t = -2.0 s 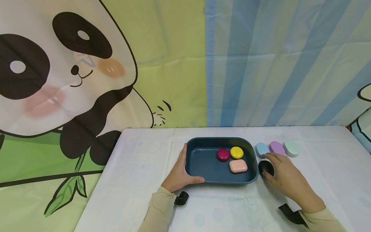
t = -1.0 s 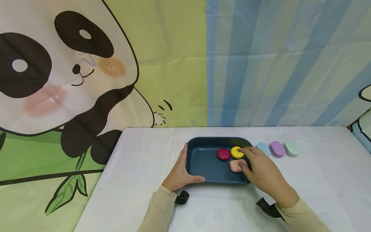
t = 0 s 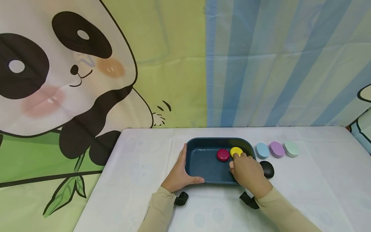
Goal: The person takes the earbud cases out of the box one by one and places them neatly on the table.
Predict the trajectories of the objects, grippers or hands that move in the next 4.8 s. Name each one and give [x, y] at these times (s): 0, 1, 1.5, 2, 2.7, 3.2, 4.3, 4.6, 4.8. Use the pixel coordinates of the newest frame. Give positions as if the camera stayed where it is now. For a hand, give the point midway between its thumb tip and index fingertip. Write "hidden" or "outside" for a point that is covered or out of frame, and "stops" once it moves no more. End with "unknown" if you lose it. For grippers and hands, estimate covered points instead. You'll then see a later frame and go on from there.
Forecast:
peach pink earbud case: [232, 166] [233, 165] [233, 164] [240, 162] [255, 161] [268, 163] [277, 168] stops
right hand: [233, 167] [232, 170] [232, 165] [238, 164] [253, 164] [267, 165] [277, 167] stops

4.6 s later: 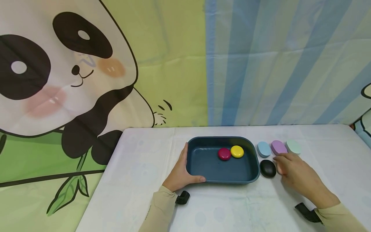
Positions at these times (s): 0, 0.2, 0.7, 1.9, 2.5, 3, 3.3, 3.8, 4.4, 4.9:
right hand: [279, 167] [280, 168] [274, 159] [229, 156] [223, 158] [222, 156] [222, 154] [220, 156] stops

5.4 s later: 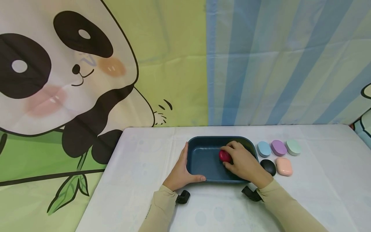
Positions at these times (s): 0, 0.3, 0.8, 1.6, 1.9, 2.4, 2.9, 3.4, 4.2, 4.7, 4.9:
crimson earbud case: [225, 156] [232, 156] [249, 157] [272, 158] [283, 157] [294, 159] [298, 163] [297, 165] stops
right hand: [221, 157] [228, 158] [245, 158] [270, 161] [278, 160] [291, 161] [294, 163] [295, 167] [272, 154] [251, 151] [245, 151]

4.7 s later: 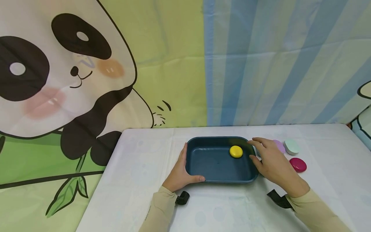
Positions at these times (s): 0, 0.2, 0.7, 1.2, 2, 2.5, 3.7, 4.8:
yellow earbud case: [236, 151] [236, 151] [236, 151] [233, 152] [232, 152] [231, 155] [234, 154] [249, 158]
right hand: [250, 151] [244, 151] [233, 152] [229, 152] [231, 153] [231, 154] [232, 155] [247, 160]

